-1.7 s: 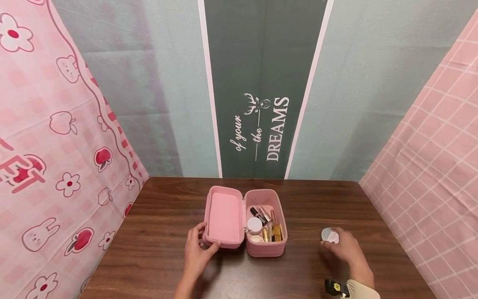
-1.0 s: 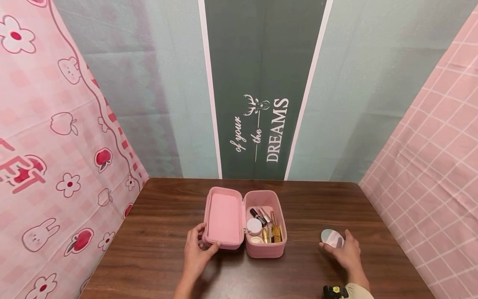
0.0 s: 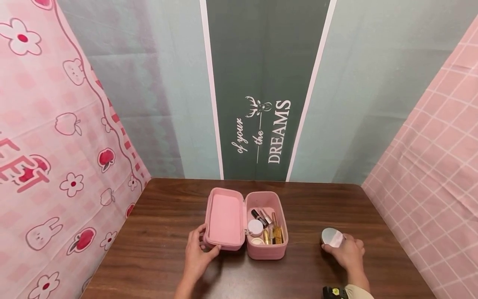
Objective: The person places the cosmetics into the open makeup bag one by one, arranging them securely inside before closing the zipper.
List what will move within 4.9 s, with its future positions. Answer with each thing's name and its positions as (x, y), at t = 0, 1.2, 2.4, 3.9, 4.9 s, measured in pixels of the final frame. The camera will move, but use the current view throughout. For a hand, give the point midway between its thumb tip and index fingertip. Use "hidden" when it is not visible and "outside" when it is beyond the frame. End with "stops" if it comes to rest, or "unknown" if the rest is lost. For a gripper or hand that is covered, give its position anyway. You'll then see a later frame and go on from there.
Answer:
round silver compact: (332, 237) (302, 217) (265, 206) (256, 214) (258, 213)
right hand: (341, 245) (310, 231) (273, 217) (252, 209) (275, 226)

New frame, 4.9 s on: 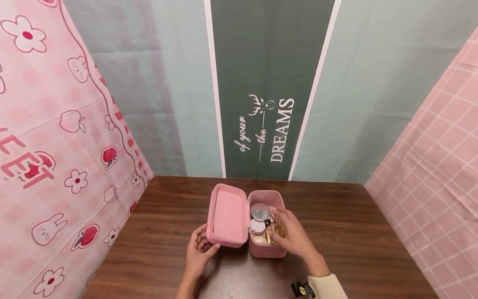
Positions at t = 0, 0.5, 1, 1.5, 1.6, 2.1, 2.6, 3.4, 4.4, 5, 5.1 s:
pink makeup case with silver handle: (249, 222) (249, 222) (249, 222) (250, 221) (251, 221) (256, 219) (262, 220) (268, 219) stops
left hand: (216, 238) (216, 238) (217, 237) (218, 236) (219, 236) (232, 230) (245, 227) (270, 237) (252, 235) (251, 230) (251, 230)
right hand: (278, 225) (286, 236) (287, 243) (288, 243) (287, 243) (287, 243) (288, 244) (288, 244) (295, 209) (282, 193) (278, 193)

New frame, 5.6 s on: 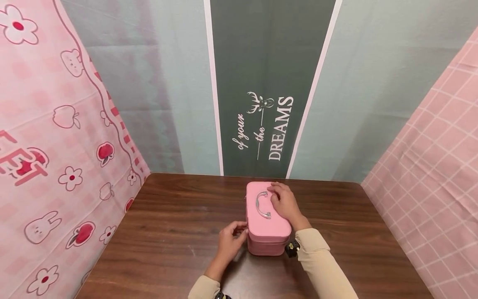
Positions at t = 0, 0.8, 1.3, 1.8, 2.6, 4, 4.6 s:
right hand: (276, 193) (287, 200) (285, 198) (286, 199) (265, 198) (267, 198) (261, 203)

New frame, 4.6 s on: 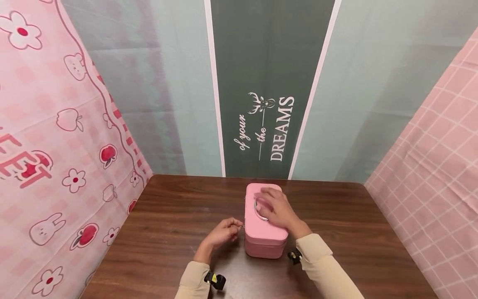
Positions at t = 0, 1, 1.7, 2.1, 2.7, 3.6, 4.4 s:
left hand: (245, 232) (236, 232) (237, 233) (237, 230) (235, 227) (231, 230) (232, 229)
right hand: (263, 203) (261, 201) (257, 206) (258, 207) (258, 205) (259, 204) (253, 209)

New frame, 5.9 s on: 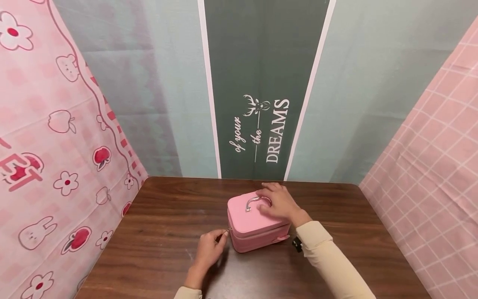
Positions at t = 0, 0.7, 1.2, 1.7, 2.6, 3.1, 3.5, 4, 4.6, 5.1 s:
left hand: (231, 236) (228, 238) (227, 232) (225, 228) (228, 231) (233, 231) (231, 231) (230, 231) (235, 230) (236, 233)
right hand: (262, 202) (269, 196) (273, 198) (270, 195) (272, 197) (274, 202) (271, 200) (256, 208) (262, 204) (263, 204)

